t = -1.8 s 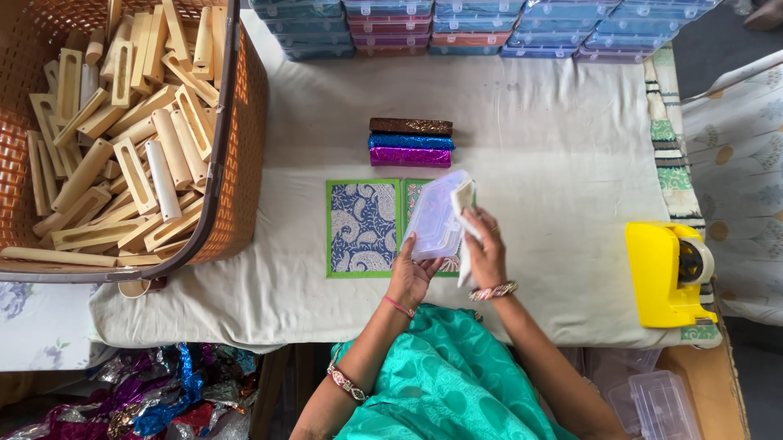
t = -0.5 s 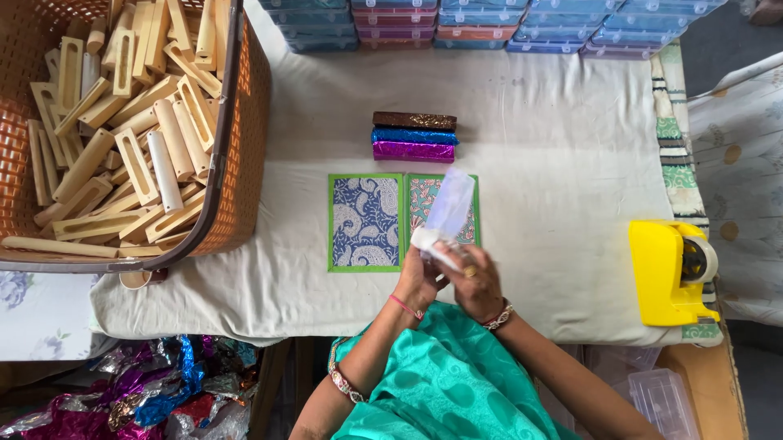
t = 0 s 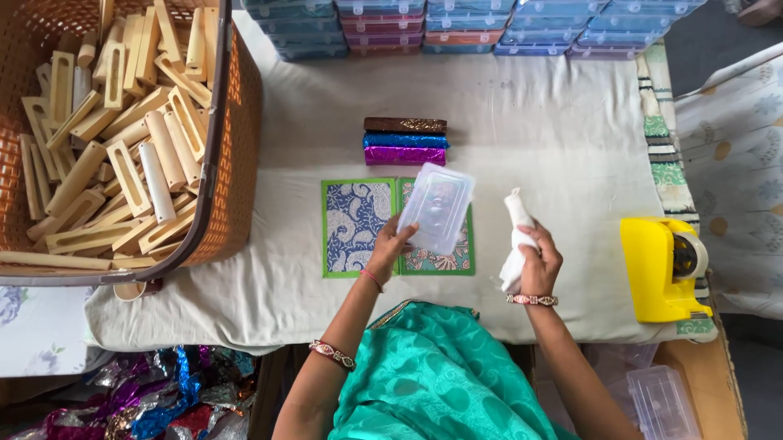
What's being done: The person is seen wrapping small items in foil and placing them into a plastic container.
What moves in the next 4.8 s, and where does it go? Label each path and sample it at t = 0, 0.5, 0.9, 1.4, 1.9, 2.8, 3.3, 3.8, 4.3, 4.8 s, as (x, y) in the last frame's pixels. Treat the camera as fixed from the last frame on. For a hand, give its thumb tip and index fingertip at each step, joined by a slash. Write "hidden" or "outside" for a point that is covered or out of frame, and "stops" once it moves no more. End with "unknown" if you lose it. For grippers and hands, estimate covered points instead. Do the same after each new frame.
clear plastic hinged box: (436, 209) (429, 215) (428, 220) (432, 216) (433, 216) (439, 212) (446, 221) (443, 224) (448, 232) (450, 234)
white wiping cloth: (517, 238) (431, 201) (441, 178) (442, 190) (431, 205) (483, 206) (441, 205) (473, 202) (465, 212) (450, 202)
left hand: (411, 222)/(413, 218) (409, 229)/(407, 231) (413, 231)/(411, 231) (415, 231)/(411, 227) (415, 232)/(411, 227) (424, 236)/(412, 210) (428, 248)/(417, 219) (427, 252)/(419, 222) (438, 262)/(404, 220) (443, 279)/(405, 220)
right hand: (523, 249)/(522, 229) (440, 236)/(427, 214) (449, 208)/(439, 184) (453, 220)/(441, 199) (446, 232)/(427, 214) (487, 218)/(483, 197) (453, 233)/(440, 215) (482, 221)/(470, 199) (469, 240)/(466, 217) (465, 231)/(453, 212)

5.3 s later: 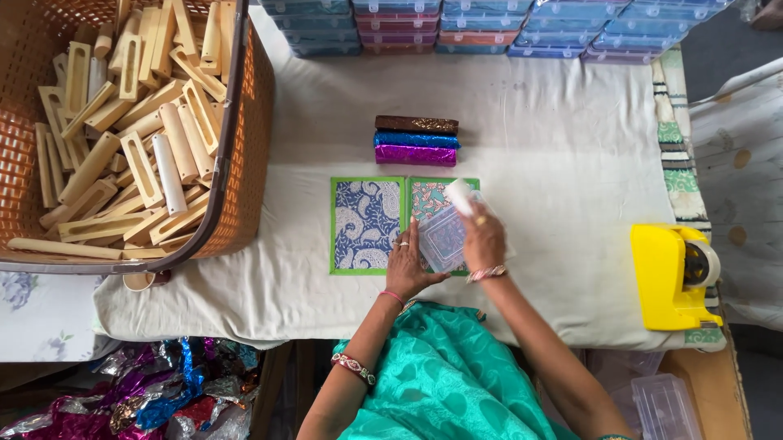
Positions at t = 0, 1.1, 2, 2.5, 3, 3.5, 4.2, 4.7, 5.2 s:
clear plastic hinged box: (455, 236) (452, 239) (457, 221) (460, 229) (454, 223) (462, 221) (469, 221) (477, 220) (473, 213)
white wiping cloth: (461, 198) (508, 230) (504, 219) (479, 206) (485, 198) (503, 232) (496, 236) (459, 228) (455, 220)
left hand: (448, 280)/(410, 220) (428, 255)/(409, 218) (444, 245)/(412, 192) (446, 246)/(429, 196) (437, 245)/(414, 192) (445, 240)/(433, 208) (454, 242)/(443, 200) (472, 247)/(440, 190) (469, 244)/(439, 187)
right hand: (468, 226)/(460, 210) (513, 231)/(523, 212) (514, 226)/(514, 207) (489, 236)/(481, 206) (500, 220)/(487, 196) (518, 220)/(517, 199) (503, 260)/(493, 235) (471, 259)/(456, 234) (469, 251)/(453, 226)

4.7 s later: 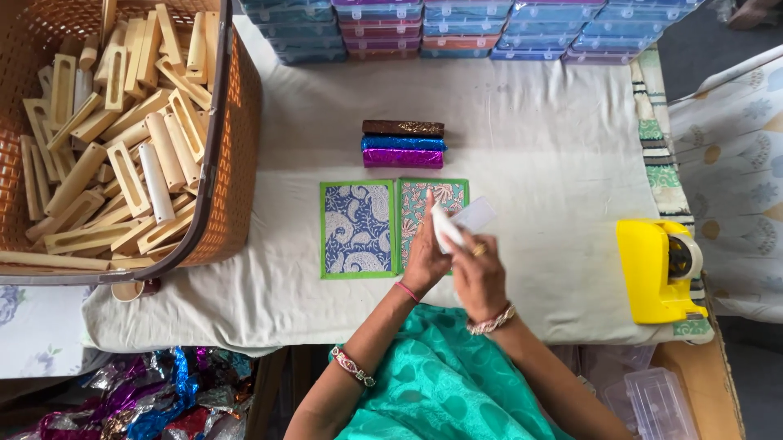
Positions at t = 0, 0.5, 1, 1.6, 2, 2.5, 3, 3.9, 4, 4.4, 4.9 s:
clear plastic hinged box: (465, 220) (460, 213) (432, 230) (430, 221) (430, 224) (434, 221) (436, 229) (442, 234) (444, 240) (433, 228) (425, 224)
white wiping cloth: (447, 227) (443, 218) (443, 191) (418, 190) (465, 195) (474, 195) (456, 203) (478, 219) (476, 227) (472, 219) (476, 215)
left hand: (461, 247)/(427, 191) (458, 243)/(426, 188) (432, 222)/(420, 198) (428, 238)/(412, 203) (416, 238)/(396, 211) (415, 235)/(395, 208) (403, 237)/(408, 230) (394, 233)/(429, 262) (399, 231)/(410, 249) (412, 232)/(400, 217) (381, 219)/(384, 216)
right hand: (459, 258)/(443, 234) (457, 250)/(440, 226) (441, 223)/(442, 196) (429, 221)/(420, 197) (469, 222)/(462, 202) (480, 218)/(472, 202) (463, 234)/(456, 211) (485, 196)/(480, 190) (485, 196)/(481, 200) (478, 199)/(476, 191) (477, 219)/(474, 199)

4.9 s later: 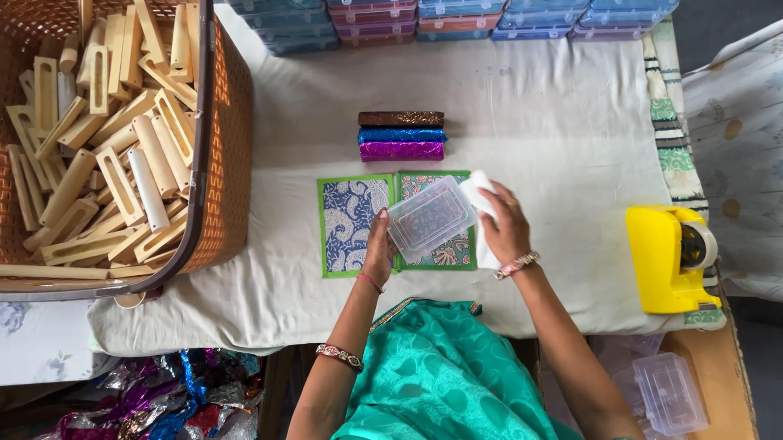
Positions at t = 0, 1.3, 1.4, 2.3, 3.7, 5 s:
clear plastic hinged box: (429, 218) (432, 220) (431, 222) (431, 214) (379, 240) (337, 242)
white wiping cloth: (482, 214) (460, 194) (454, 187) (474, 260) (546, 243) (546, 243)
left hand: (384, 214)/(387, 209) (387, 214)/(394, 208) (387, 214)/(393, 208) (382, 212)/(391, 207) (344, 242)/(340, 226) (285, 245)/(303, 246)
right hand: (484, 213)/(480, 193) (468, 203)/(452, 188) (463, 198)/(447, 183) (478, 259)/(471, 243) (415, 201)/(418, 195) (410, 169)/(403, 146)

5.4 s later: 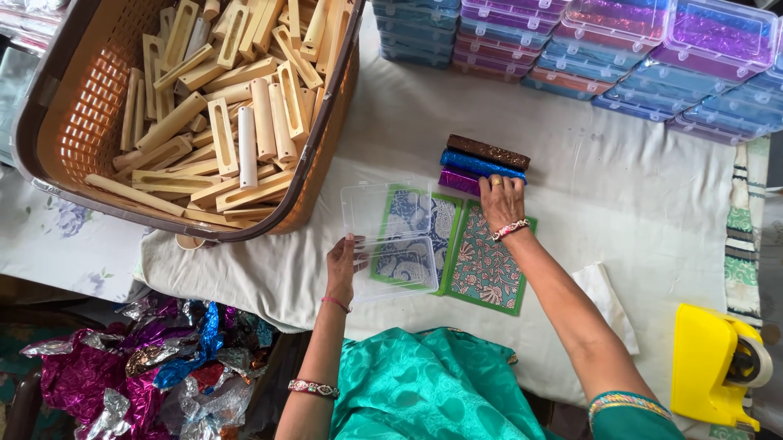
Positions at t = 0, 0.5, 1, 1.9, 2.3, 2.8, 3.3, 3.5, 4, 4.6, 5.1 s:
clear plastic hinged box: (394, 249) (440, 233) (454, 232) (450, 228) (452, 229) (451, 229) (449, 227) (442, 224) (426, 216) stops
magenta foil-wrapped piece: (472, 185) (512, 228) (445, 239) (449, 232) (452, 232) (451, 230) (450, 230) (442, 227) (426, 219) stops
left hand: (350, 235)/(362, 241) (403, 211)/(411, 218) (406, 212)/(410, 204) (420, 232)/(403, 202) (418, 242)/(414, 225) (414, 233)/(411, 220) (416, 239)/(411, 223) (408, 243)/(411, 221) (388, 234)/(388, 216) stops
right hand: (489, 187)/(484, 177) (521, 240)/(515, 226) (460, 257)/(460, 238) (483, 254)/(490, 235) (484, 241)/(490, 229) (484, 241)/(490, 229) (485, 241)/(492, 223) (477, 236)/(483, 220) (500, 187)/(503, 170) (487, 188)/(494, 174) (489, 193)/(494, 176)

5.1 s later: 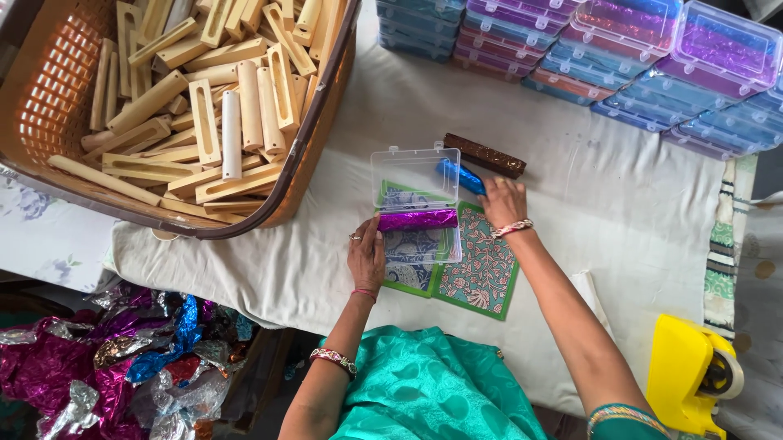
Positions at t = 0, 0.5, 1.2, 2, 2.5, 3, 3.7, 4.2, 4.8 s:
blue foil-wrapped piece: (469, 181) (462, 244) (415, 236) (422, 238) (422, 233) stops
left hand: (376, 233)/(377, 213) (374, 228)/(379, 211) (399, 250)/(396, 230) (397, 247)/(392, 232) (388, 254)/(391, 227) (396, 248)/(391, 228) (395, 247)/(392, 227) (393, 247)/(389, 225) (392, 241)/(381, 222)
right hand: (480, 194)/(485, 178) (471, 251)/(465, 238) (434, 245)/(429, 221) (463, 237)/(465, 232) (456, 234)/(459, 231) (460, 231)/(473, 214) (442, 249)/(451, 229) (454, 241)/(461, 222) (448, 236)/(465, 221)

